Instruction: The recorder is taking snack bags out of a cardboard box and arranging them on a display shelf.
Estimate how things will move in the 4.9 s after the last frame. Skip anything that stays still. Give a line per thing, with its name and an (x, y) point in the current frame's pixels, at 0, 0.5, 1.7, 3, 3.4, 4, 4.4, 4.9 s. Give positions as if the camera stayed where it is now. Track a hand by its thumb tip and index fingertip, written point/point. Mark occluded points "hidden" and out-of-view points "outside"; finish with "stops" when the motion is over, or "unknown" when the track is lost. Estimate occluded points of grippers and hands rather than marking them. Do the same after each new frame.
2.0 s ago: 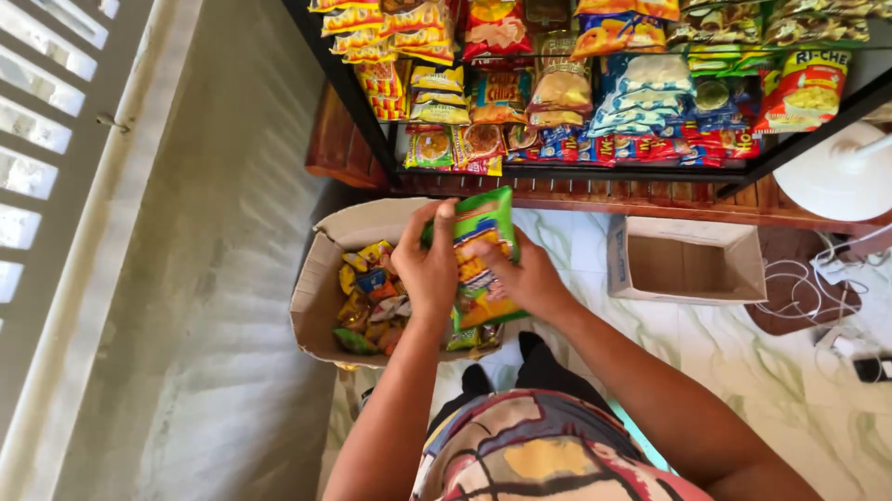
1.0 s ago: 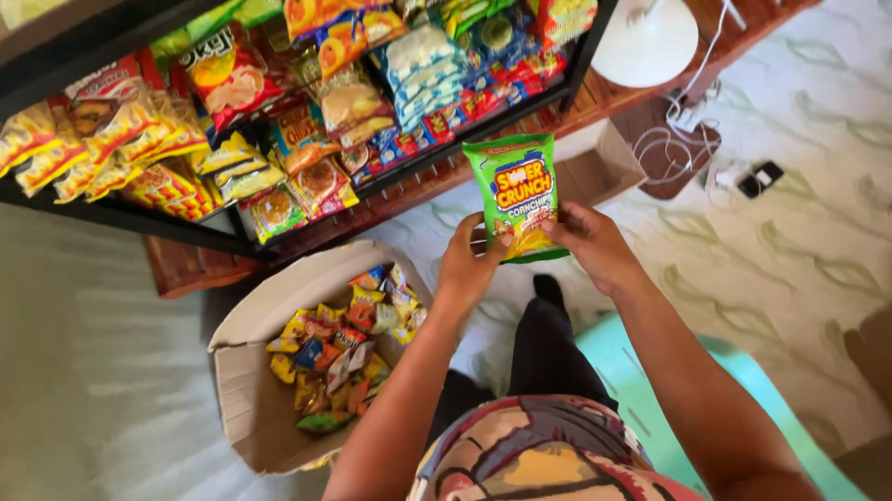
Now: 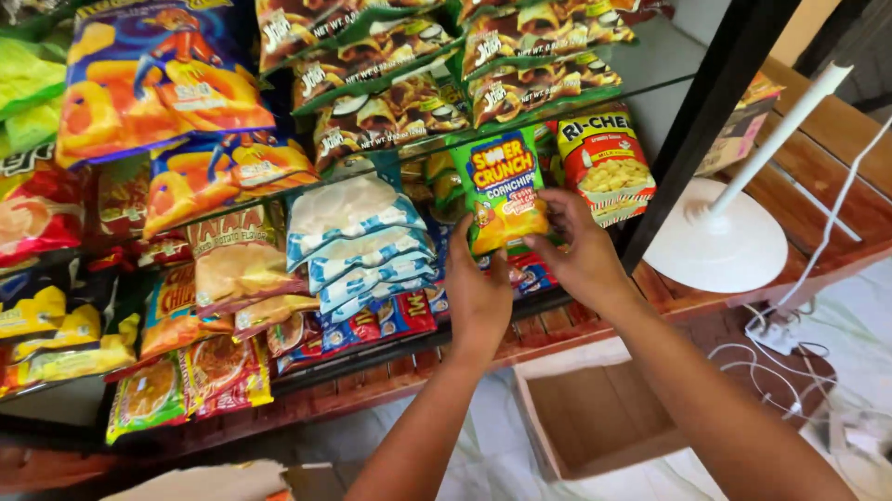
green Super Crunch corn chips bag: (503, 191) (481, 161) (499, 136) (508, 119) (520, 123) (500, 175) hidden hidden
left hand: (503, 253)/(469, 217) (472, 189)/(443, 161) (477, 153)/(469, 125) (497, 154)/(484, 110) (501, 185)/(483, 140) (399, 344)/(373, 309) outside outside
right hand: (527, 242)/(542, 196) (505, 164)/(506, 130) (525, 97)/(522, 74) (512, 116)/(534, 80) (525, 144)/(556, 89) (422, 332)/(416, 280) outside outside

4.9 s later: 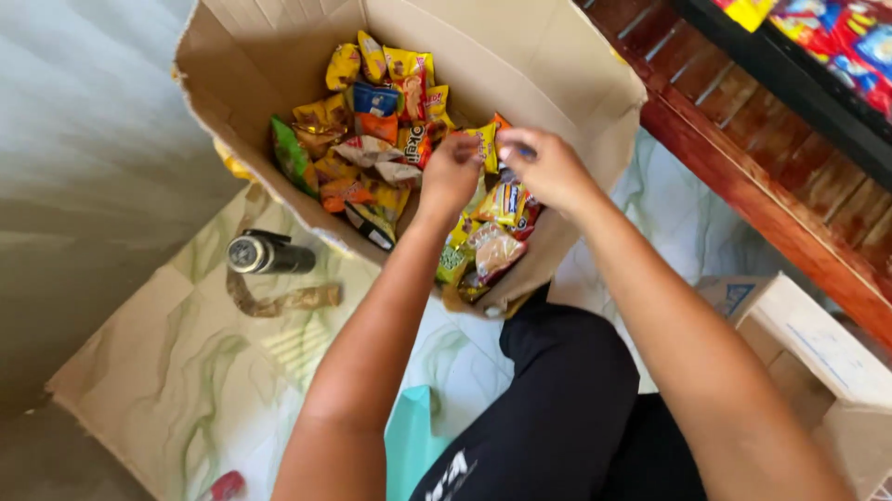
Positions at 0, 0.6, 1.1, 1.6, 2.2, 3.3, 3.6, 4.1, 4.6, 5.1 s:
green Super Crunch corn chips bag: (291, 156) (291, 156) (310, 114) (325, 104) outside hidden hidden hidden hidden hidden
left hand: (478, 157)/(476, 141) (434, 131)/(428, 119) (347, 146)/(313, 149) (361, 145)/(349, 150) (419, 124)/(414, 113) outside outside outside outside outside
right hand: (501, 152)/(499, 138) (436, 122)/(429, 119) (406, 149)/(396, 140) (420, 147)/(416, 146) (460, 81)/(466, 54) outside outside outside outside outside

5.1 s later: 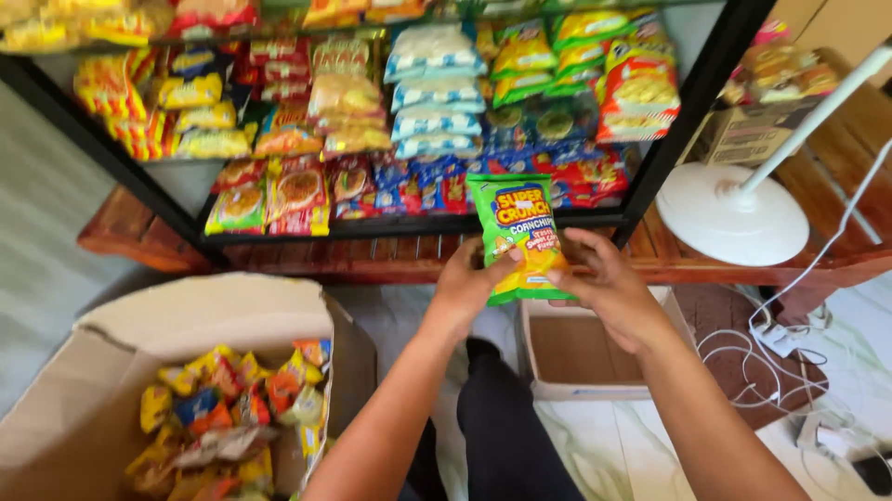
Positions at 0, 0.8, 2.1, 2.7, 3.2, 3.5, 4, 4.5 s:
green Super Crunch corn chips bag: (521, 237) (570, 81) (538, 80) (533, 70) (536, 70) (540, 60) stops
left hand: (517, 252)/(507, 243) (570, 151)/(539, 112) (533, 115)/(518, 72) (541, 116)/(522, 65) (529, 135)/(510, 74) (530, 161)/(509, 105) (431, 237)/(411, 203) (215, 397)/(210, 378)
right hand: (555, 275)/(563, 234) (586, 112)/(598, 88) (551, 71)/(581, 68) (543, 77)/(574, 52) (549, 102)/(589, 59) (556, 125)/(590, 86) (447, 224)/(451, 185) (240, 385)/(230, 362)

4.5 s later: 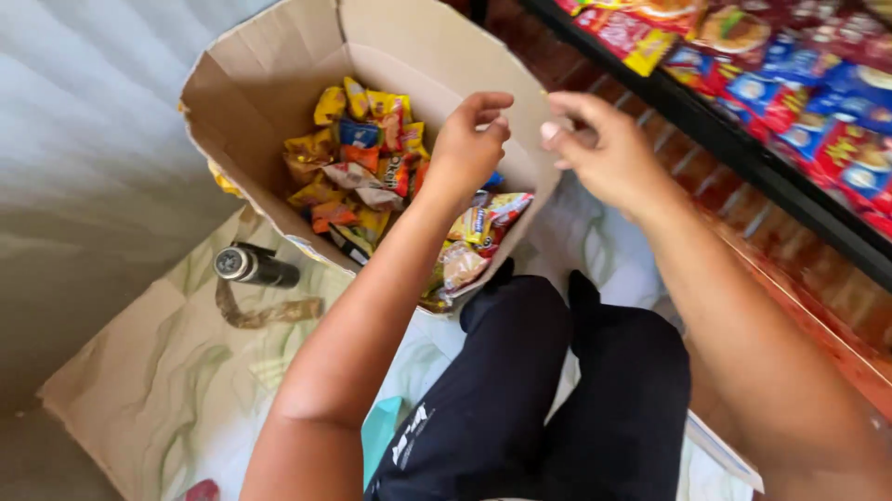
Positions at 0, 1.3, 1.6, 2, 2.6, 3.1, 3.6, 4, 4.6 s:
red and yellow Ri-Chee snack bag: (507, 209) hidden (417, 182) (412, 160) (436, 169) (579, 220) (816, 323) outside outside
left hand: (507, 119)/(513, 97) (447, 202)/(453, 217) (398, 167)/(423, 181) (407, 163)/(405, 146) (428, 118)/(428, 121) (570, 159)/(588, 154) (857, 223)/(833, 232) outside outside
right hand: (552, 127)/(553, 97) (457, 202)/(460, 198) (426, 195)/(414, 179) (428, 132)/(449, 111) (477, 129)/(471, 125) (633, 191)/(639, 180) outside outside outside

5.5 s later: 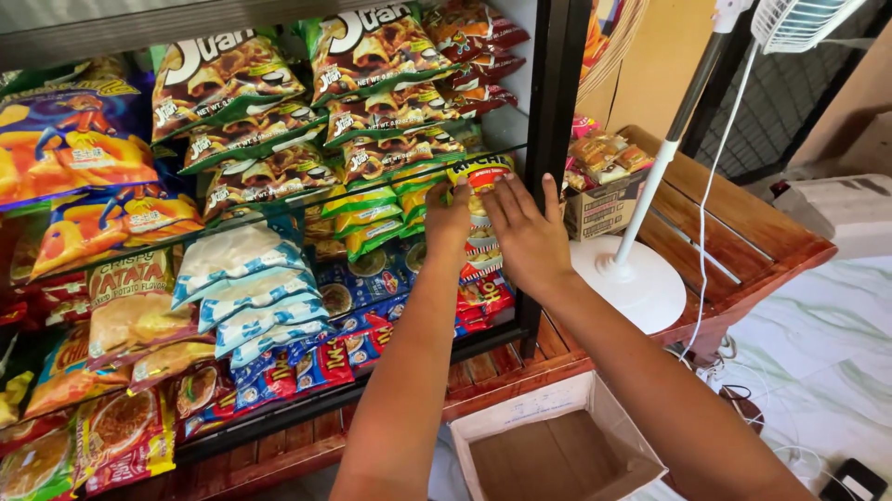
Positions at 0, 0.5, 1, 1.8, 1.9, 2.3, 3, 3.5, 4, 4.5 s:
red and yellow Ri-Chee snack bag: (482, 188) (478, 194) (476, 186) (476, 191) (477, 190) (481, 186) (477, 183) (476, 160) (476, 160) hidden
left hand: (465, 180)/(454, 185) (449, 197)/(454, 208) (457, 199)/(452, 206) (460, 203)/(457, 200) (465, 204)/(458, 200) (467, 205)/(461, 202) (448, 208)/(447, 204) (428, 263)/(431, 258) (250, 436)/(277, 411) outside
right hand: (509, 230)/(491, 188) (505, 217)/(487, 185) (515, 226)/(490, 184) (507, 209)/(488, 175) (509, 209)/(491, 175) (510, 206)/(496, 176) (515, 224)/(496, 190) (489, 297)/(473, 264) (319, 432)/(287, 408) outside

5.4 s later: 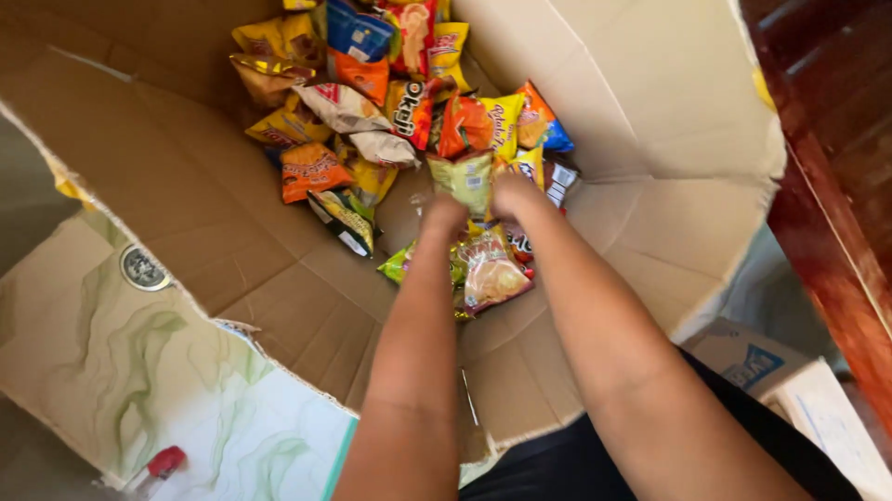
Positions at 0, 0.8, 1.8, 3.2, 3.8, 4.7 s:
pale yellow Crispy Patata bag: (492, 271) (498, 164) outside hidden hidden hidden
left hand: (463, 209)/(464, 217) (483, 141)/(459, 134) unknown
right hand: (497, 207)/(500, 200) (536, 178)/(548, 134) unknown

